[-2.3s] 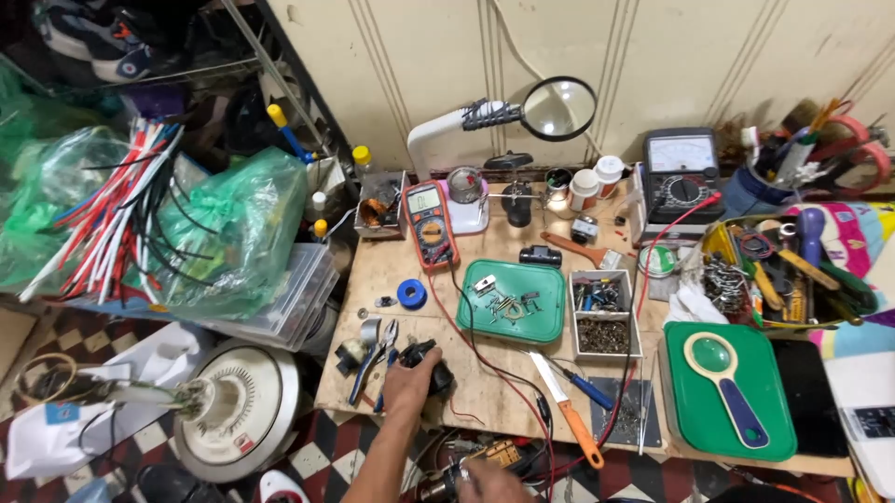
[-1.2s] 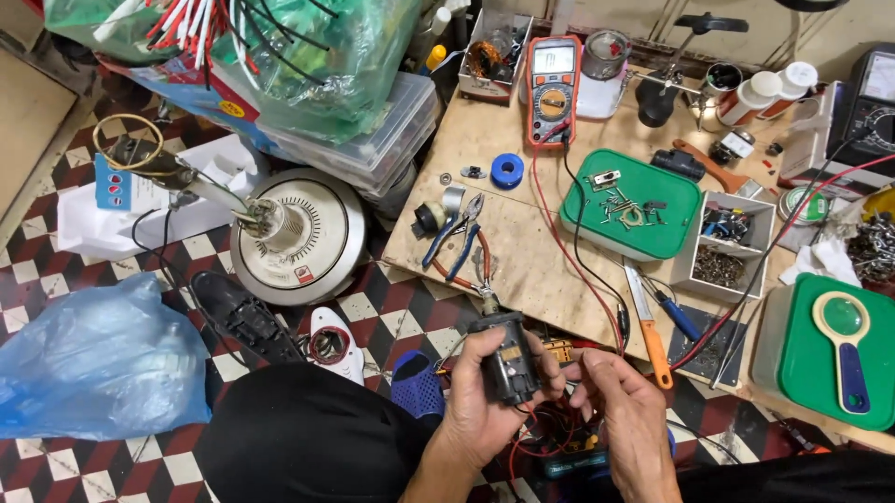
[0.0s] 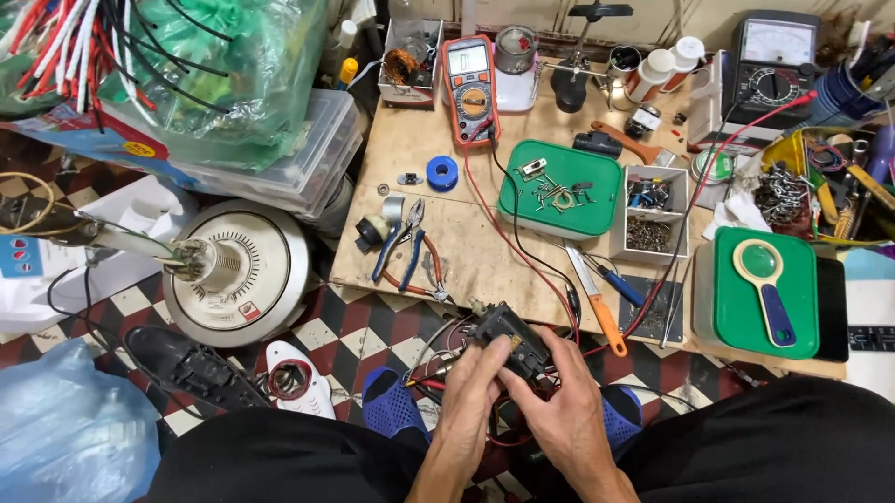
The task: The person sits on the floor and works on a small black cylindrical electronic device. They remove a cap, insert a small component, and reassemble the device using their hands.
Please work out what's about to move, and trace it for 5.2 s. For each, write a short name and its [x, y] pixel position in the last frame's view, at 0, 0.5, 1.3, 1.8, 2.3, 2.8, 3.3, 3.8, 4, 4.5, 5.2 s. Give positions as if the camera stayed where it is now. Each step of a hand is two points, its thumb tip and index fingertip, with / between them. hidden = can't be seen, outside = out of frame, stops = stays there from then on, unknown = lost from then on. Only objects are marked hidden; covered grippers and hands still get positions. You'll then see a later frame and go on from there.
black cylindrical motor with wires: [512, 342] [506, 342] [504, 346] [498, 345] [497, 345] [498, 342] [497, 345] [490, 347] [492, 347] [471, 338] [477, 333]
left hand: [505, 337]/[524, 329] [506, 355]/[511, 341] [509, 356]/[506, 337] [488, 342]/[500, 343] [487, 342]/[500, 341] [476, 343]/[495, 344] [492, 345]/[500, 343] [489, 342]/[494, 338] [491, 341]/[495, 337] [453, 333]/[480, 322] [463, 335]/[479, 312]
right hand: [504, 374]/[528, 328] [503, 371]/[520, 329] [504, 372]/[514, 328] [490, 376]/[512, 327] [491, 373]/[512, 330] [491, 372]/[512, 329] [492, 376]/[512, 330] [488, 380]/[506, 332] [491, 379]/[509, 331] [511, 372]/[515, 337] [527, 379]/[519, 403]

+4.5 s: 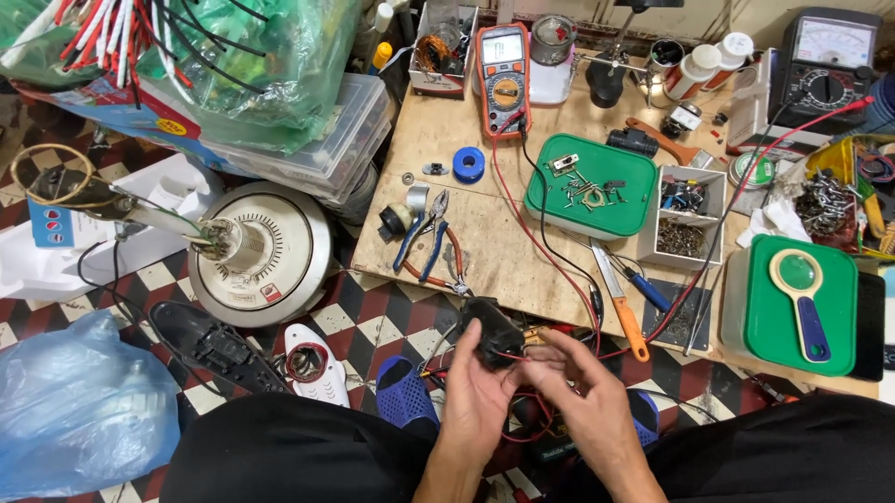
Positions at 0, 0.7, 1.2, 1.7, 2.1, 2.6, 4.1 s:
black cylindrical motor with wires: [491, 333] [497, 328] [459, 341] [447, 360] [446, 360] [507, 250] [515, 164]
left hand: [473, 326]/[500, 317] [484, 329]/[499, 307] [438, 327]/[491, 316] [409, 351]/[514, 321] [410, 351]/[516, 320] [484, 198]/[543, 222] [517, 119]/[534, 124]
right hand: [531, 369]/[535, 334] [546, 377]/[536, 401] [520, 418]/[519, 414] [477, 470]/[483, 472] [491, 460]/[485, 464] [640, 268]/[611, 266] [544, 179]/[539, 150]

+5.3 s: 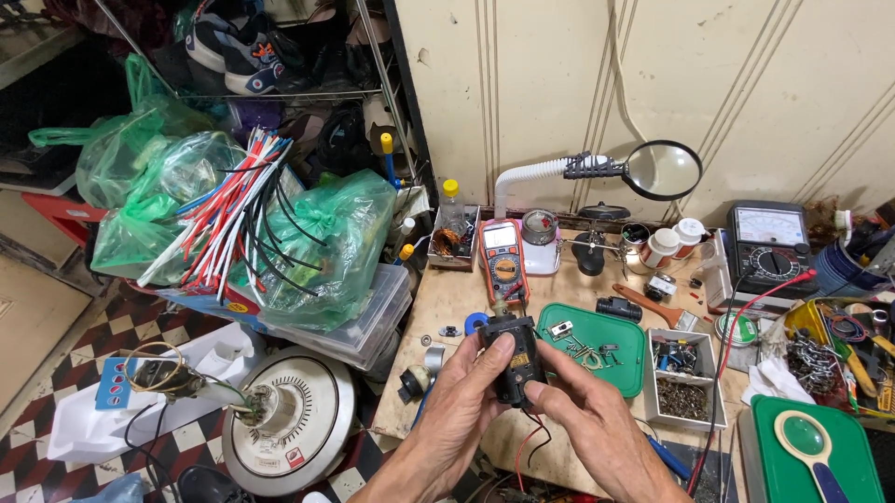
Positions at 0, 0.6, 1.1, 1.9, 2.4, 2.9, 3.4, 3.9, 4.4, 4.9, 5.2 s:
black cylindrical motor with wires: [512, 361] [515, 361] [514, 362] [513, 362] [507, 361] [507, 362] [495, 354] [486, 356] [493, 360] [410, 344] [386, 359]
left hand: [507, 337]/[523, 327] [509, 339]/[525, 326] [508, 339]/[524, 325] [505, 340]/[523, 326] [497, 336]/[515, 327] [500, 342]/[517, 327] [475, 327]/[520, 334] [458, 331]/[506, 326] [465, 334]/[510, 331] [393, 318]/[413, 309] [360, 323]/[389, 329]
right hand: [533, 388]/[529, 339] [539, 377]/[527, 339] [543, 368]/[527, 339] [543, 367]/[526, 344] [554, 359]/[533, 358] [538, 364]/[538, 367] [538, 365]/[518, 360] [524, 383]/[511, 366] [524, 376]/[518, 375] [559, 399]/[553, 397] [649, 346]/[668, 335]

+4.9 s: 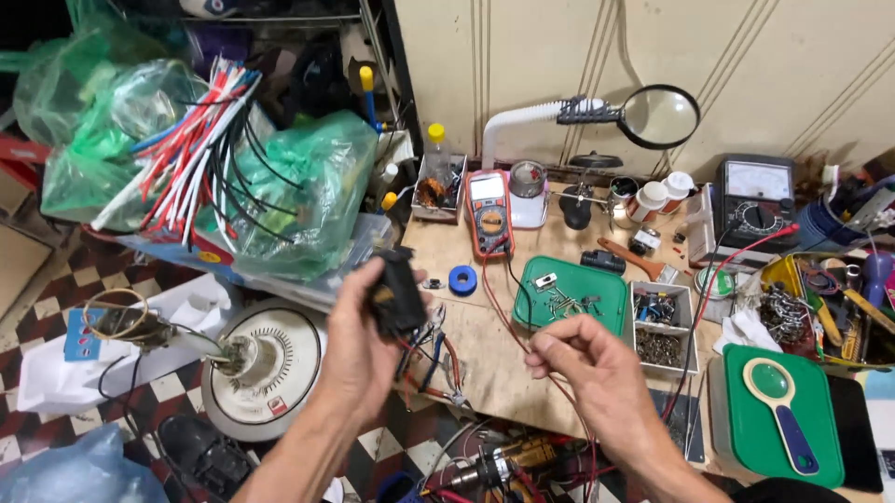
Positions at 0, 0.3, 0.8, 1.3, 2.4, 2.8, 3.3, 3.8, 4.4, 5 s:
black cylindrical motor with wires: [394, 292] [369, 307] [302, 316] [277, 346] [270, 350] [288, 348] [321, 334] [464, 450] [518, 480] [517, 480]
left hand: [376, 263]/[397, 257] [341, 269]/[372, 277] [261, 284]/[291, 282] [236, 319]/[279, 300] [257, 319]/[290, 302] [264, 316]/[295, 299] [295, 321]/[318, 306] [459, 444]/[459, 414] outside/[512, 456] outside/[506, 458]
right hand: [544, 347]/[538, 345] [636, 295]/[656, 284] [615, 323]/[610, 321] [474, 335]/[471, 338] [466, 331]/[462, 333] [462, 327]/[458, 329] [451, 326]/[456, 314] [554, 468]/[543, 451] [554, 470]/[538, 445] [544, 474]/[536, 466]

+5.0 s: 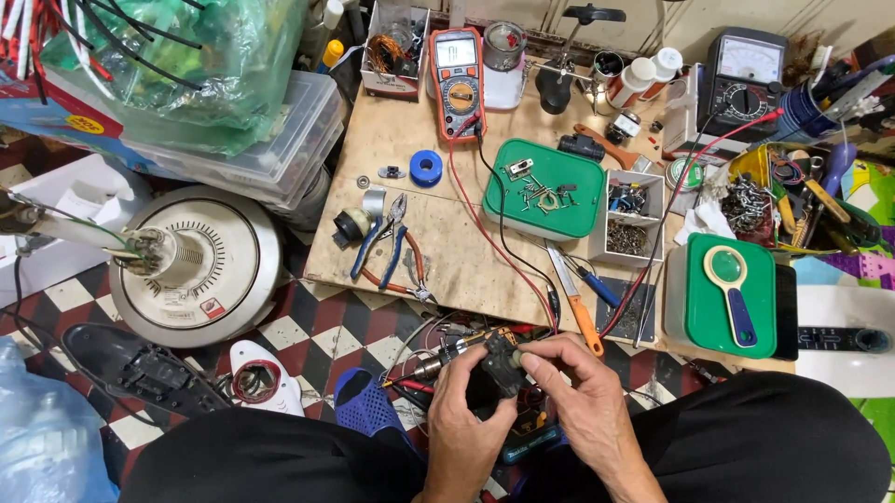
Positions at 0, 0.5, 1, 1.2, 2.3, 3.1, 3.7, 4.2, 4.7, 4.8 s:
black cylindrical motor with wires: [498, 369] [499, 371] [504, 376] [501, 376] [503, 374] [499, 375] [499, 374] [513, 373] [485, 356] [458, 318]
left hand: [506, 397]/[486, 349] [518, 391]/[493, 354] [523, 401]/[508, 356] [515, 402]/[504, 352] [509, 401]/[493, 344] [523, 396]/[489, 342] [515, 396]/[480, 349] [507, 369]/[507, 354] [497, 362]/[469, 336] [483, 320]/[451, 308]
right hand: [528, 361]/[519, 355] [523, 371]/[511, 356] [525, 386]/[512, 366] [517, 389]/[516, 370] [510, 401]/[518, 347] [504, 401]/[511, 343] [506, 406]/[513, 347] [516, 373]/[541, 386] [524, 338]/[524, 355] [552, 322]/[554, 319]

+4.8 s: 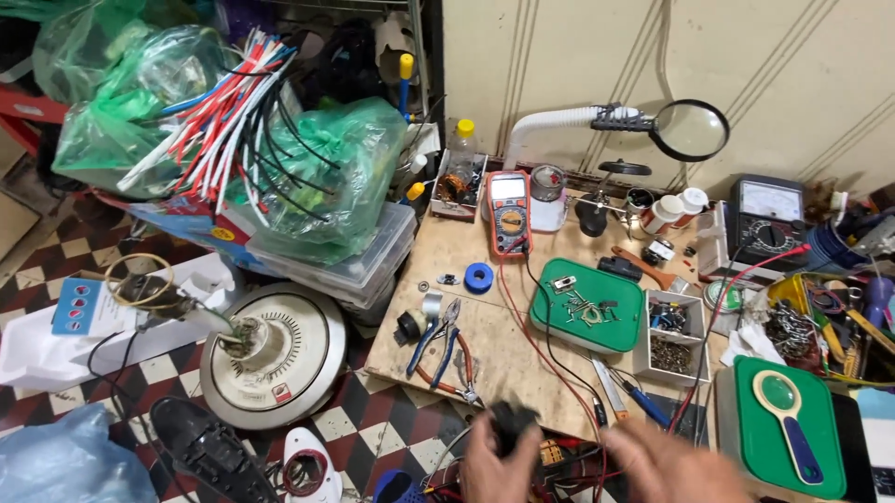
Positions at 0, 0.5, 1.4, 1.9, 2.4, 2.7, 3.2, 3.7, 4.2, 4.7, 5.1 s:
black cylindrical motor with wires: [510, 426] [489, 313] [498, 325] stops
blue-handled pliers: [441, 334] [441, 334] [445, 330] [468, 329] stops
orange-handled cutters: [456, 377] [461, 375] [474, 370] [464, 377] stops
round black and cream cap: [410, 327] [410, 327] [410, 327] [410, 327] [406, 337] [486, 388] [517, 429] [518, 435] [524, 434] [539, 439] [538, 443]
left hand: [536, 431]/[503, 415] [505, 316]/[477, 323] [439, 350]/[412, 344] [444, 349]/[435, 341] [414, 318]/[408, 331] [464, 372]/[488, 374] [488, 405]/[528, 414] [493, 413]/[534, 420] [495, 413]/[524, 412] [514, 416]/[526, 421] [508, 424]/[521, 419]
right hand: [608, 439]/[608, 436] [698, 385]/[697, 373] [723, 399]/[726, 345] [685, 404]/[690, 355] [664, 398]/[669, 355] [636, 404]/[628, 365] [556, 460]/[547, 426] [549, 459]/[541, 423] [553, 456]/[545, 418] [540, 470]/[546, 418] [535, 477]/[543, 414]

